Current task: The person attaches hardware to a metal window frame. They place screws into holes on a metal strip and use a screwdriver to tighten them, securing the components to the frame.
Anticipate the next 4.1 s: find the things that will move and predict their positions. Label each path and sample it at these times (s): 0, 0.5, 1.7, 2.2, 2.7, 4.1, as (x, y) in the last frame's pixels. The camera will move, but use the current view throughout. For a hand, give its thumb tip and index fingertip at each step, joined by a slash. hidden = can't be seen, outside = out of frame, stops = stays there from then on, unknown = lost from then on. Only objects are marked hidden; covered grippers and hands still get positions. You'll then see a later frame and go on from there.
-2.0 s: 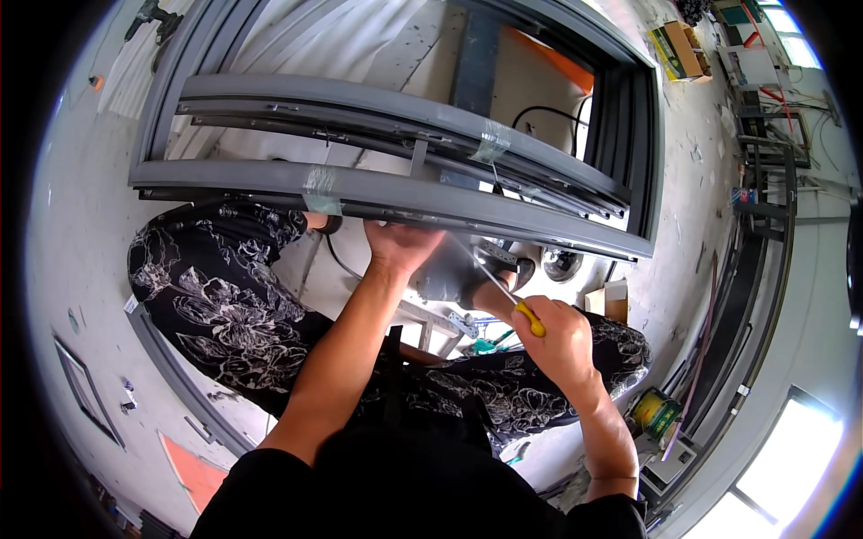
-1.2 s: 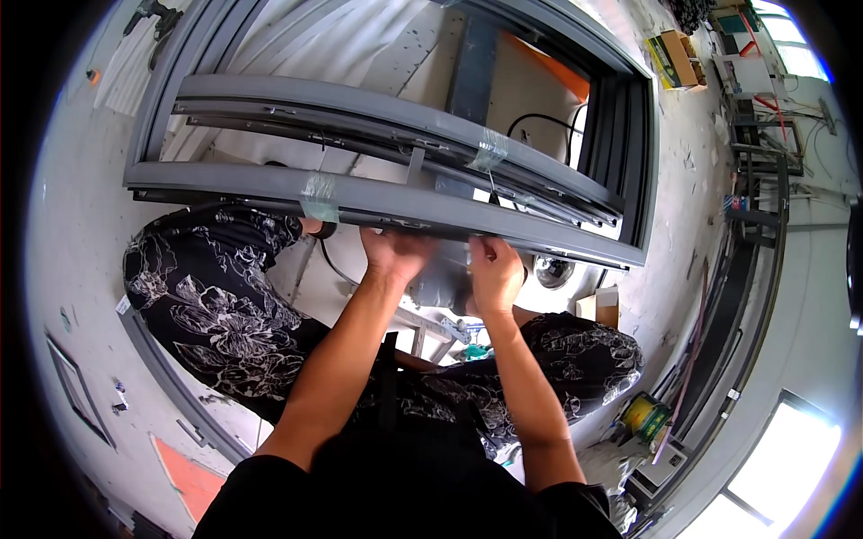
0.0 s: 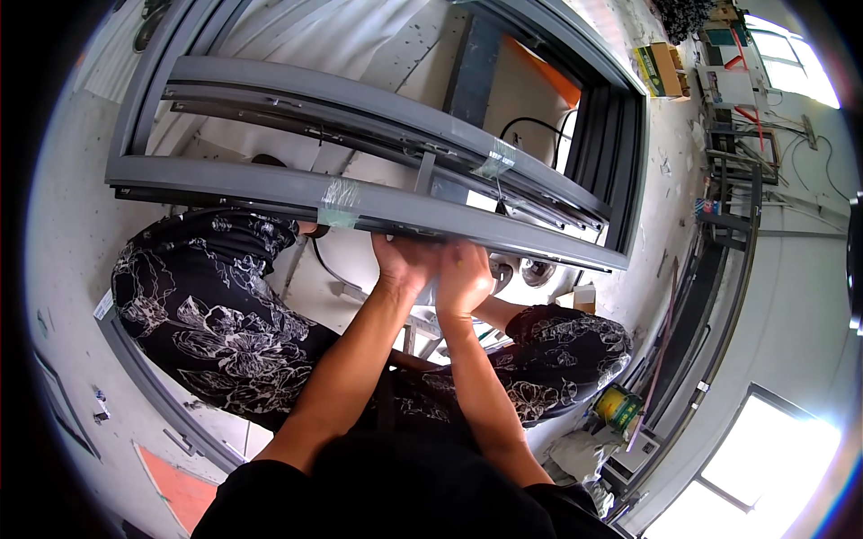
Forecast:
yellow T-handle screwdriver: hidden hidden (488, 289) (543, 288) (528, 284) (493, 281)
right hand: (453, 244)/(456, 242) (450, 245)/(452, 241) (486, 296)/(491, 275) (551, 302)/(559, 281) (531, 297)/(539, 276) (516, 307)/(502, 267)

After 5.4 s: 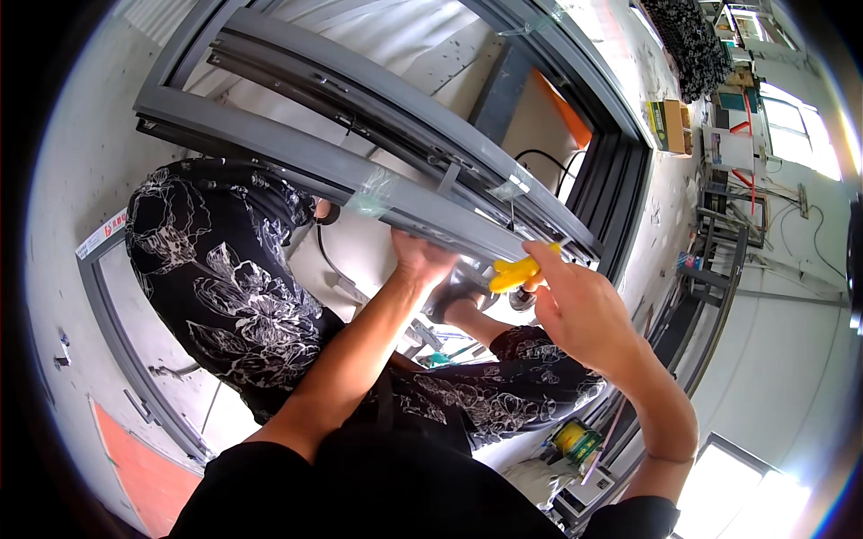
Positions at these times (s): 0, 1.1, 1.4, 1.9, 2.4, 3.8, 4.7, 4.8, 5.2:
yellow T-handle screwdriver: (510, 272) (522, 284) (515, 307) (520, 334) (527, 261) (530, 264) (533, 258) (534, 258) (532, 275)
right hand: (518, 297)/(533, 256) (531, 306)/(533, 263) (525, 334)/(515, 297) (532, 325)/(521, 300) (516, 271)/(522, 261) (541, 277)/(535, 252) (542, 292)/(550, 253) (541, 295)/(547, 256) (540, 284)/(554, 239)

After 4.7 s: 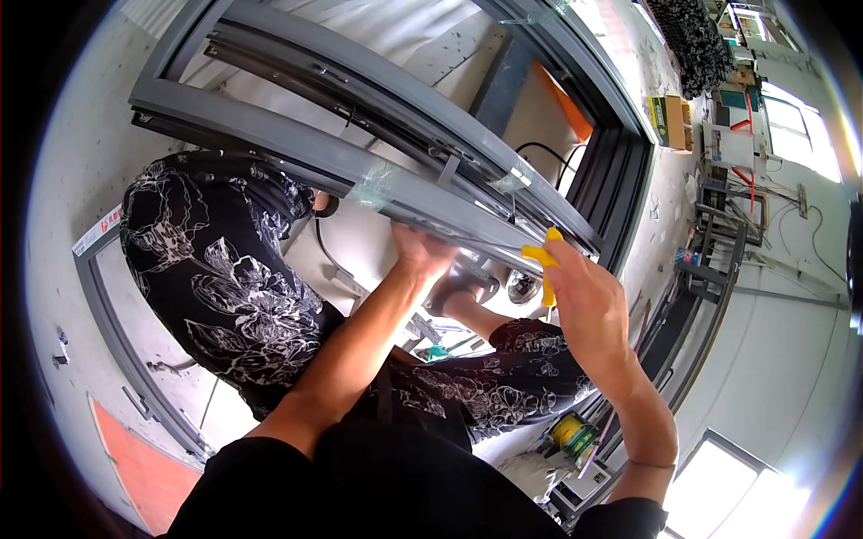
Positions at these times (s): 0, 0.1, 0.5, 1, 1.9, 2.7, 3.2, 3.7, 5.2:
yellow T-handle screwdriver: (537, 253) (537, 254) (535, 270) (540, 260) (542, 258) (526, 264) (536, 274) (529, 272) (528, 267)

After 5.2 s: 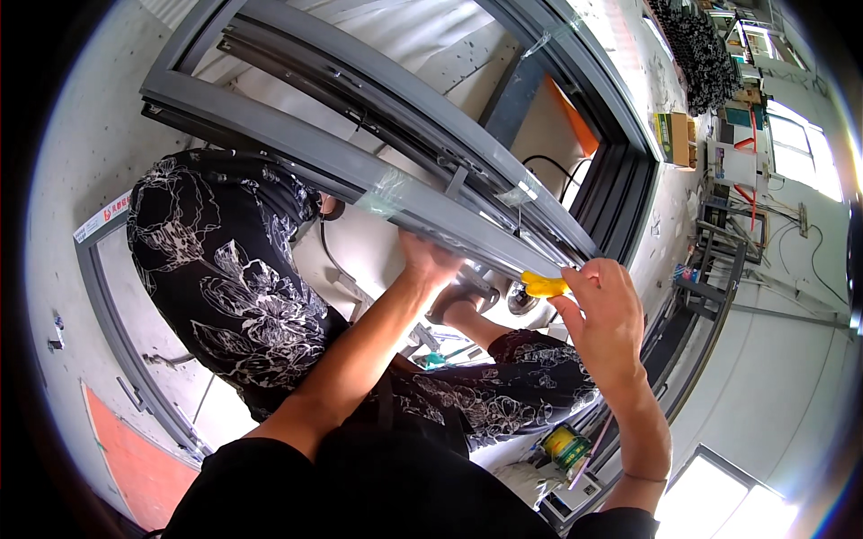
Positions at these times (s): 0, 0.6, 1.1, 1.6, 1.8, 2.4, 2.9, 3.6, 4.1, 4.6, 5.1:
yellow T-handle screwdriver: (535, 283) (553, 280) (539, 297) (542, 284) (544, 280) (548, 271) (537, 275) (586, 311) (583, 338) (606, 346) hidden
left hand: (411, 205)/(453, 204) (413, 204)/(452, 203) (415, 206)/(454, 206) (415, 204)/(451, 204) (416, 205)/(450, 205) (413, 206)/(445, 208) (414, 197)/(450, 198) (406, 196)/(413, 193) (379, 190)/(398, 195) (440, 271)/(443, 287) (408, 276)/(411, 290)
right hand: (560, 303)/(570, 277) (559, 313)/(559, 284) (565, 287)/(562, 265) (566, 298)/(557, 270) (543, 296)/(542, 282) (520, 265)/(520, 279) (544, 235)/(525, 243) (573, 314)/(562, 295) (577, 328)/(590, 310) (596, 340)/(595, 338) (513, 290)/(512, 285)

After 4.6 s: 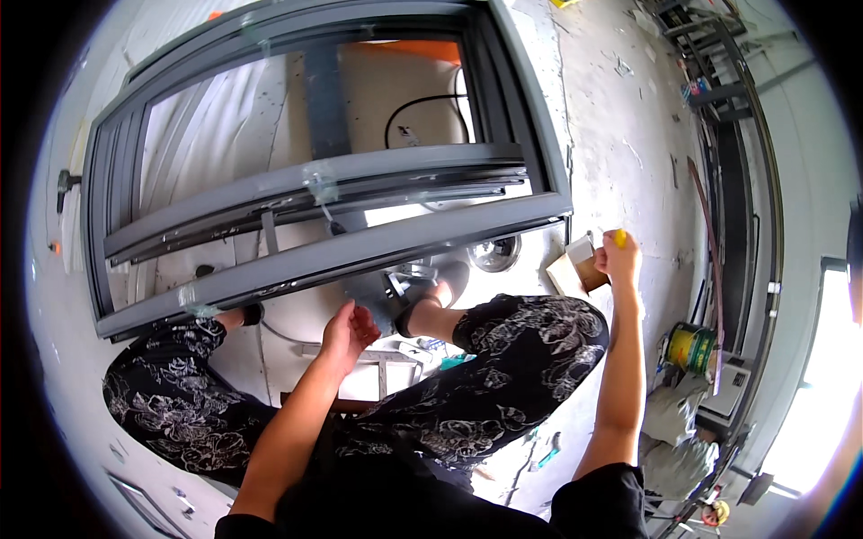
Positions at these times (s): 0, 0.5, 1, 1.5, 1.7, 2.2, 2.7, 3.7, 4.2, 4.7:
yellow T-handle screwdriver: (619, 239) hidden hidden hidden (622, 237) (381, 361) (339, 363) (327, 397) (333, 412) (300, 375)
small metal screw: hidden hidden hidden hidden hidden hidden (314, 376) (264, 333) (274, 328) hidden
left hand: (348, 301)/(360, 314) (335, 322)/(347, 332) (339, 333)/(350, 341) (339, 324)/(353, 331) (360, 321)/(377, 330) (314, 378)/(352, 366) (307, 383)/(313, 370) (257, 334)/(265, 329) (265, 328)/(273, 325) (275, 289)/(284, 291)
right hand: (601, 240)/(599, 239) (488, 246)/(486, 241) (475, 250)/(476, 245) (526, 253)/(530, 253) (590, 235)/(595, 237) (359, 388)/(357, 384) (319, 386)/(314, 363) (334, 403)/(312, 386) (336, 404)/(313, 391) (312, 371)/(277, 352)

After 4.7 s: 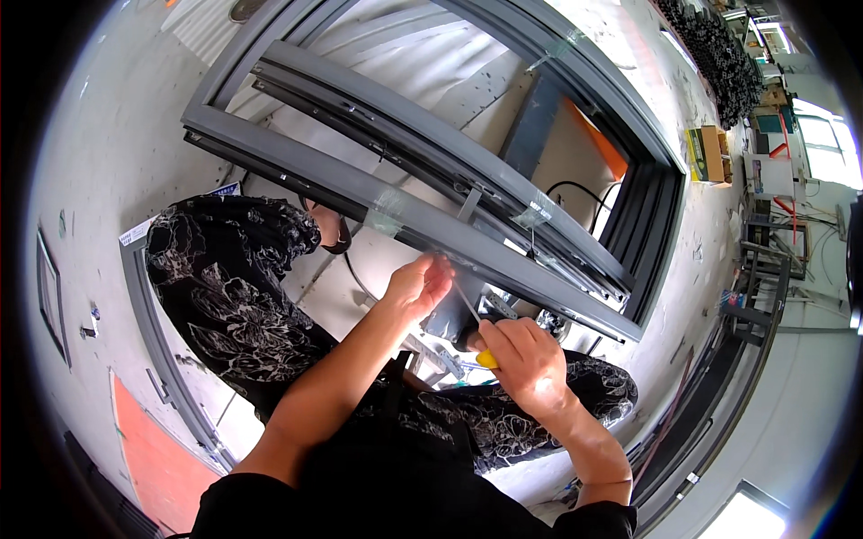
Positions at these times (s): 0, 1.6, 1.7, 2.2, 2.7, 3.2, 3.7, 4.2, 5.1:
yellow T-handle screwdriver: (485, 354) (479, 253) (495, 262) (494, 268) (496, 266) (491, 261) (482, 251) (506, 268) (510, 263)
left hand: (430, 249)/(440, 258) (466, 260)/(466, 251) (466, 262)/(467, 253) (473, 267)/(471, 259) (478, 263)/(474, 255) (478, 264)/(477, 252) (476, 258)/(472, 256) (485, 271)/(485, 260) (483, 268)/(482, 253)
right hand: (488, 355)/(487, 327) (483, 271)/(478, 235) (501, 273)/(507, 248) (515, 266)/(509, 217) (525, 284)/(503, 240) (512, 268)/(481, 228) (508, 282)/(468, 246) (523, 262)/(526, 241) (512, 279)/(513, 225)

